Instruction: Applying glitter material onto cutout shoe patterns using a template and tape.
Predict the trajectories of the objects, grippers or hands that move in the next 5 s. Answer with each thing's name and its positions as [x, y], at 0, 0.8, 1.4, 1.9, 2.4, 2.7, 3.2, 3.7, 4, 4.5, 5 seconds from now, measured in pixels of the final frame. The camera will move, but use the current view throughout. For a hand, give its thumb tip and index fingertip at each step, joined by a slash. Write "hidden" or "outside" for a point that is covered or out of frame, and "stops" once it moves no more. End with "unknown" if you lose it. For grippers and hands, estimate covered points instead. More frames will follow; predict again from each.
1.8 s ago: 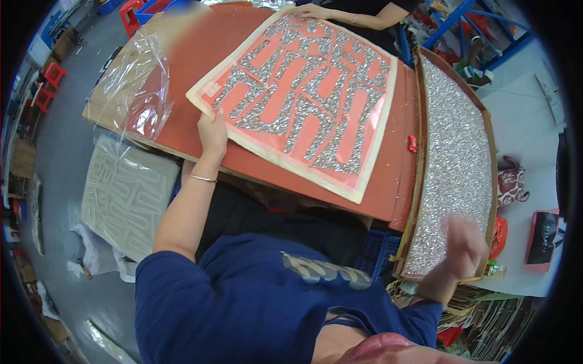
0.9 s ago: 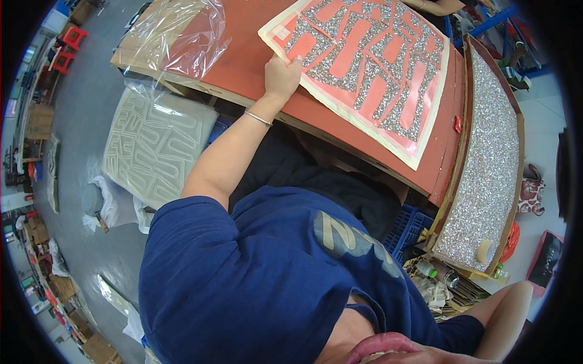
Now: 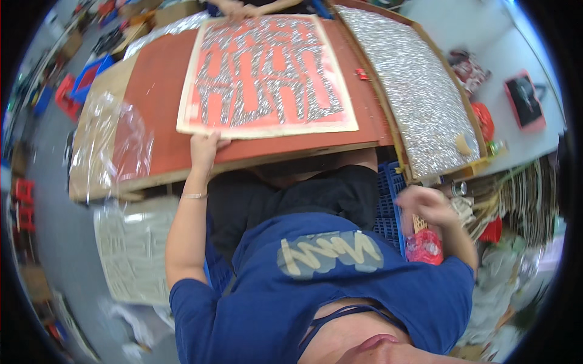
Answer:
pink cutout template with cream taped border: [264, 73] [272, 72] [268, 80] [264, 85] [269, 88] [268, 87] [265, 87] [264, 85] [264, 86] [265, 86] [257, 86]
clear film with glitter shoe patterns: [264, 75] [272, 75] [268, 82] [265, 87] [269, 90] [268, 89] [266, 89] [265, 87] [264, 87] [265, 87] [257, 86]
left hand: [216, 132]/[218, 127] [195, 134]/[195, 137] [190, 137]/[190, 141] [199, 133]/[195, 131] [202, 134]/[200, 132] [202, 137]/[202, 130] [202, 137]/[201, 129] [197, 140]/[201, 135] [174, 144]/[188, 144] [188, 144]/[189, 145] [192, 149]/[185, 144]
right hand: [411, 222]/[398, 210] [206, 122]/[213, 94] [214, 106]/[213, 105] unknown

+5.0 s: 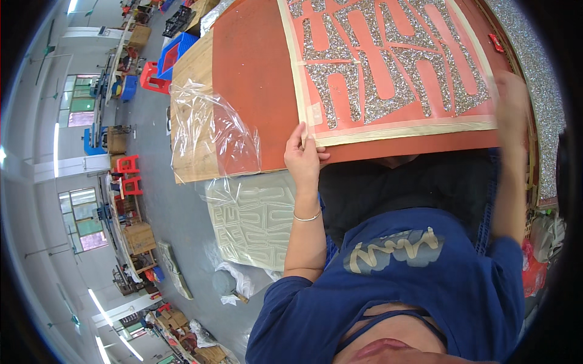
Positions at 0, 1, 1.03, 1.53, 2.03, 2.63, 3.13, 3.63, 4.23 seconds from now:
pink cutout template with cream taped border: [383, 50] [395, 52] [393, 52] [391, 53] [391, 52] [395, 41] [391, 43] [402, 39] [388, 18]
clear film with glitter shoe patterns: [383, 50] [395, 52] [394, 52] [394, 52] [392, 51] [393, 41] stops
left hand: [312, 134]/[303, 125] [324, 124]/[306, 119] [324, 124]/[307, 119] [324, 124]/[308, 119] [324, 125]/[309, 120] [307, 127]/[314, 125] [311, 126]/[315, 134] [289, 131]/[291, 122] [381, 139]/[362, 109]
right hand: [500, 93]/[499, 80] [379, 120]/[380, 117] [377, 121]/[377, 117] [355, 139]/[350, 129] [356, 122]/[345, 112] [313, 127]/[315, 124] [340, 67]/[337, 78] [390, 26]/[386, 30] [410, 28]/[401, 23]

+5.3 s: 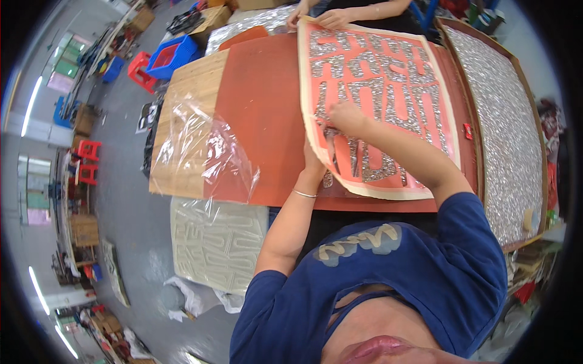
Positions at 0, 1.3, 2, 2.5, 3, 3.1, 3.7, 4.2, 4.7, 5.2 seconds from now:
pink cutout template with cream taped border: [375, 102] [384, 115] [385, 116] [386, 113] [385, 120] [391, 122] [445, 115] [407, 105] [417, 105] [390, 98]
long pink cutout strip: hidden hidden hidden [387, 107] [475, 114] stops
left hand: [331, 136]/[324, 124] [361, 134]/[357, 132] [356, 136]/[352, 135] [355, 132]/[349, 131] [362, 143]/[355, 135] [367, 152]/[363, 141] [405, 186]/[404, 169] [388, 138]/[386, 126] [381, 137]/[379, 127] [403, 162]/[403, 141]
right hand: [338, 123]/[339, 121] [372, 167]/[371, 162] [393, 118]/[396, 103] [405, 122]/[396, 115] [433, 161]/[432, 154] [406, 199]/[401, 180] [472, 130]/[468, 117] [397, 130]/[392, 116] [408, 123]/[403, 108] [443, 152]/[444, 148]

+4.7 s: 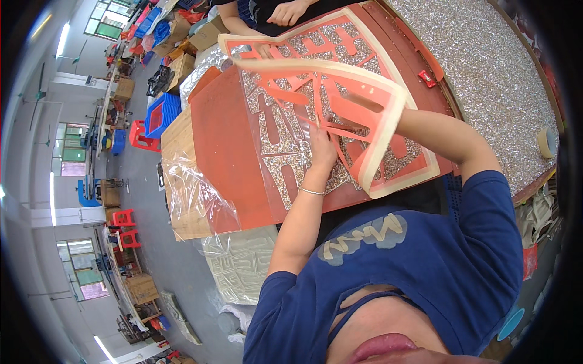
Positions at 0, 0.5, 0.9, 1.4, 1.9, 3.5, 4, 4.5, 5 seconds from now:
pink cutout template with cream taped border: [332, 91] [326, 89] [356, 111] [348, 108] [351, 110] [301, 7] [302, 71] [296, 62] [299, 12]
long pink cutout strip: [386, 110] [386, 110] [393, 85] [398, 59] [410, 68] stops
left hand: [336, 129]/[331, 120] [367, 145]/[358, 125] [381, 153]/[379, 140] [382, 157]/[377, 142] [374, 140]/[369, 128] [386, 151]/[372, 130] [393, 132]/[384, 110] [393, 114]/[381, 95] [387, 100]/[376, 92]
right hand: [331, 115]/[319, 102] [409, 116]/[409, 111] [401, 158]/[398, 143] [421, 51]/[420, 44] [423, 116]/[419, 92] outside [375, 18]/[370, 7] [362, 6]/outside outside

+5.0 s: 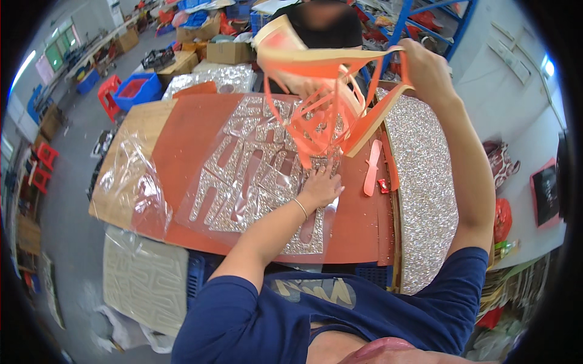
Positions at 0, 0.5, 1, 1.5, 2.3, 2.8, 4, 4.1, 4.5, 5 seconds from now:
pink cutout template with cream taped border: [328, 91] [442, 72] [454, 169] [429, 192] [419, 199] [394, 205] [435, 165] [431, 177] [427, 184] [427, 184]
left hand: [342, 189]/[336, 179] [340, 190]/[334, 173] [344, 176]/[334, 155] [343, 176]/[332, 162] [354, 150]/[357, 169] [404, 262]/[413, 221] [393, 154]/[393, 146] [394, 171]/[391, 163] [311, 222]/[316, 212] [302, 252]/[308, 243]
right hand: [410, 57]/[405, 47] [523, 108]/[524, 100] [498, 234]/[501, 224] [457, 266]/[460, 257] [386, 277]/[387, 253] [423, 211]/[432, 212] [507, 175]/[508, 176] [501, 186]/[503, 189] [417, 261]/[419, 258] [423, 256]/[425, 256]

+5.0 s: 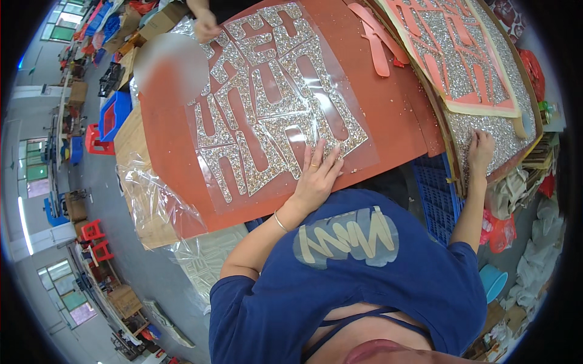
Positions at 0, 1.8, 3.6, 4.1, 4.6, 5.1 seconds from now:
left hand: [338, 173]/[341, 161] [278, 198]/[265, 187] unknown
right hand: [473, 132]/[475, 131] [478, 129]/[480, 127] [481, 127]/[483, 125] [456, 102]/[456, 99] [243, 108]/[243, 104] [246, 118]/[246, 113]

